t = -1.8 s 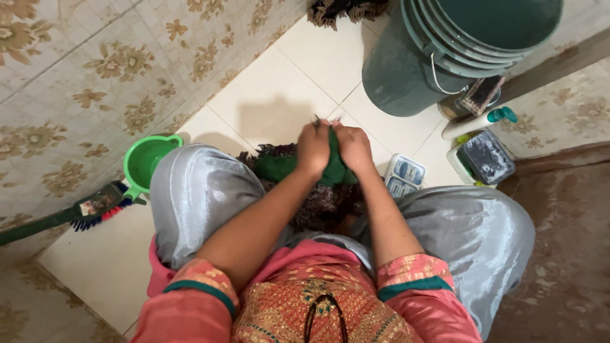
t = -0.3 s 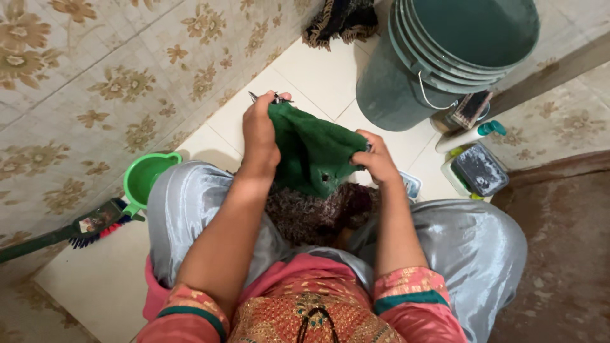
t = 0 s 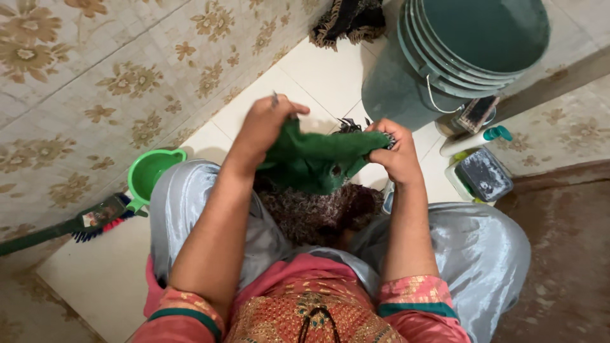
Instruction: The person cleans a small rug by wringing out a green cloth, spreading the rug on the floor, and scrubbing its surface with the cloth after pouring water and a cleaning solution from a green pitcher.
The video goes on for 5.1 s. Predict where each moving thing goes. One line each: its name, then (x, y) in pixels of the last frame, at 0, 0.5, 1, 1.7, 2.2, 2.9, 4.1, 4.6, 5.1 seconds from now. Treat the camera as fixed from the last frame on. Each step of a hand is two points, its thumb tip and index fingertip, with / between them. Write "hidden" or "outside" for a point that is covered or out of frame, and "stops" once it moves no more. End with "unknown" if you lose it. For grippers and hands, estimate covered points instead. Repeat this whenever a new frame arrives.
green cloth: (315, 157) (317, 174) (323, 168) (334, 153) (330, 146) (305, 211) hidden hidden (307, 212)
black oval fringed rug: (349, 19) (349, 19) (349, 19) (349, 19) (349, 19) (349, 19) (349, 19) (346, 23) (330, 87)
left hand: (290, 100)/(303, 105) (332, 170)/(323, 147) (327, 161)/(320, 149) (338, 149)/(341, 137) (315, 113)/(322, 99) (278, 199)/(264, 186) (306, 142)/(289, 111) (309, 151)/(287, 116) (298, 146)/(280, 123)
right hand: (371, 155)/(376, 144) (354, 162)/(356, 150) (354, 166)/(346, 138) (332, 180)/(329, 155) (351, 173)/(349, 158) (315, 212)/(315, 196) (334, 40)/(359, 32) (343, 34)/(353, 38) (322, 136)/(330, 141)

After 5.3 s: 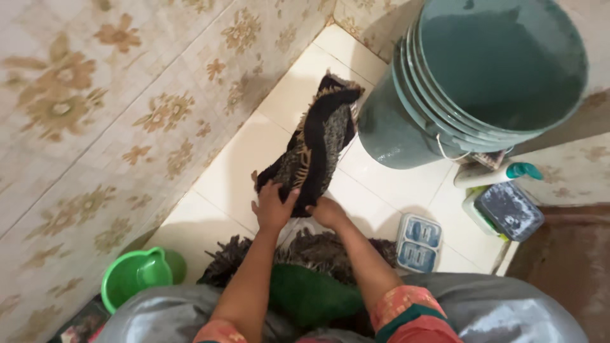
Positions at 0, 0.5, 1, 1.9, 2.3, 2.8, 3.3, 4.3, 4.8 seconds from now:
black oval fringed rug: (315, 148) (305, 175) (297, 200) (312, 218) (282, 199) (278, 176) (279, 173) (282, 174) (285, 175)
left hand: (294, 191)/(276, 183) (293, 223)/(274, 219) (305, 261)/(318, 248) (276, 222)/(270, 201) (247, 158)/(226, 149) (273, 231)/(256, 219) (281, 234)/(256, 233) (257, 212)/(249, 213) (234, 180)/(236, 193)
right hand: (308, 208)/(318, 208) (284, 251)/(292, 248) (317, 218)/(340, 229) (354, 179)/(353, 203) (333, 148)/(321, 148) (323, 241)/(328, 213) (333, 206)/(334, 204) (354, 201)/(347, 210) (366, 175)/(368, 180)

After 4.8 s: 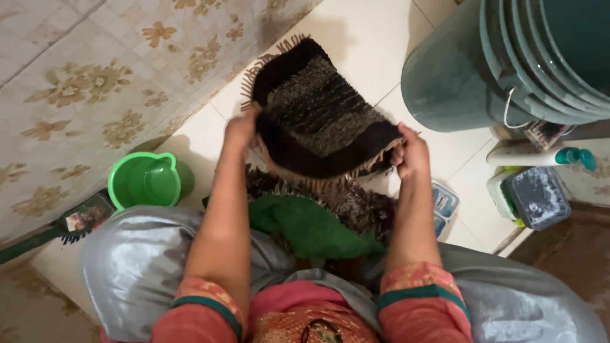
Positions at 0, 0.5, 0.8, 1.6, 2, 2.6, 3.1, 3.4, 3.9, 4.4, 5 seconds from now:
black oval fringed rug: (315, 112) (318, 103) (317, 102) (333, 106) (320, 98) outside (334, 74) (333, 82) (338, 85) (333, 85) (322, 83)
left hand: (260, 108)/(258, 123) (283, 133)/(285, 152) (310, 122)/(302, 154) (197, 42)/(204, 62) outside outside/(238, 3) (298, 154)/(289, 160) (315, 146)/(296, 169) (270, 122)/(264, 122) (244, 100)/(241, 96) (268, 125)/(245, 93)
right hand: (402, 126)/(401, 133) (391, 142)/(385, 156) (390, 144)/(386, 159) (431, 89)/(425, 114) (560, 13)/(538, 64) outside (392, 121)/(398, 135) (413, 129)/(415, 145) (319, 180)/(325, 162) (316, 179)/(314, 164) (316, 154)/(314, 145)

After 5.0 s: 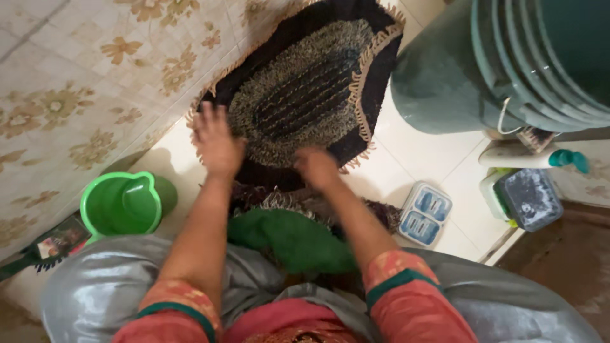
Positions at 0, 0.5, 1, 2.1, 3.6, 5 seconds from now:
green plastic pitcher: (126, 204) (126, 204) (126, 204) (126, 204) (220, 207) (590, 73)
left hand: (245, 140)/(217, 106) (273, 180)/(245, 132) (274, 180)/(244, 132) (279, 172)/(266, 151) (230, 178)/(225, 165) (484, 110)/(534, 63)
right hand: (298, 168)/(296, 158) (360, 111)/(375, 117) (396, 126)/(401, 121) (415, 182)/(419, 178) (315, 136)/(312, 148) (551, 106)/outside

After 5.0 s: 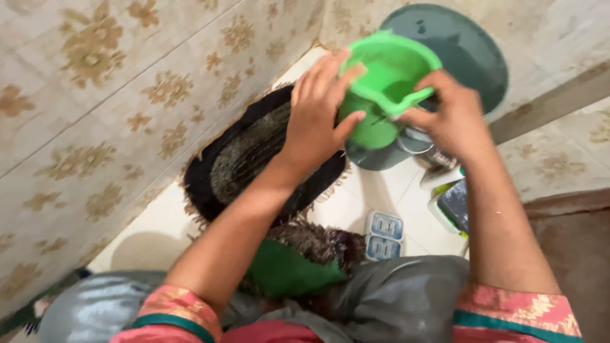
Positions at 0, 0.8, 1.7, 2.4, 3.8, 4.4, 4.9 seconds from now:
green plastic pitcher: (384, 88) (429, 87) (374, 142) (442, 67) (292, 198) (310, 192) (331, 175)
small blue soap bar: hidden (273, 180) (273, 180) (273, 180) (259, 188) (261, 188) (267, 172)
large grey-green bucket: (434, 81) (429, 92) (415, 116) (420, 96) (392, 115) stops
left hand: (360, 121)/(367, 90) (398, 115)/(367, 117) (353, 173)/(334, 146) (385, 133)/(359, 121) (248, 188)/(249, 191) (258, 193)/(256, 178) (294, 211)/(301, 182)
right hand: (400, 116)/(420, 90) (425, 108)/(445, 97) (383, 144)/(381, 144) (448, 92)/(468, 81) (302, 205)/(301, 176) (339, 208)/(332, 187) (365, 196)/(363, 180)

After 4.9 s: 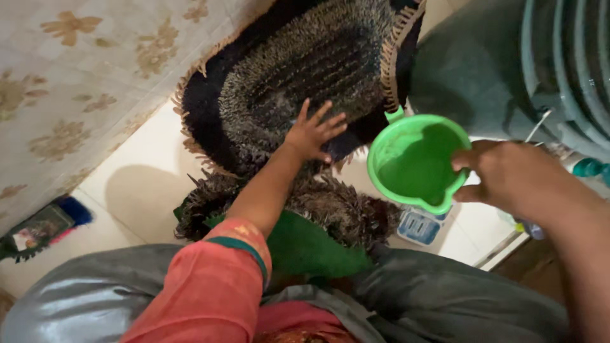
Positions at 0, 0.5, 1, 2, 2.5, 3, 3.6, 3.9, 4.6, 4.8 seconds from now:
black oval fringed rug: (303, 76) (304, 72) (299, 77) (293, 91) stops
green plastic pitcher: (419, 162) (405, 173) (394, 161) (430, 175) stops
small blue soap bar: (307, 116) (312, 91) (306, 98) hidden hidden (302, 103) (318, 76) stops
left hand: (328, 164)/(343, 127) (334, 119)/(342, 89) (291, 160)/(271, 116) (270, 178)/(244, 125) (272, 186)/(243, 125) stops
right hand: (461, 203)/(459, 172) (425, 196)/(425, 162) (427, 184)/(423, 168) (316, 109)/(301, 96) (301, 127)/(314, 100) (278, 142)/(282, 112) (299, 120)/(324, 91) (266, 158)/(274, 124) (300, 122)/(330, 92) (292, 119)/(324, 90)

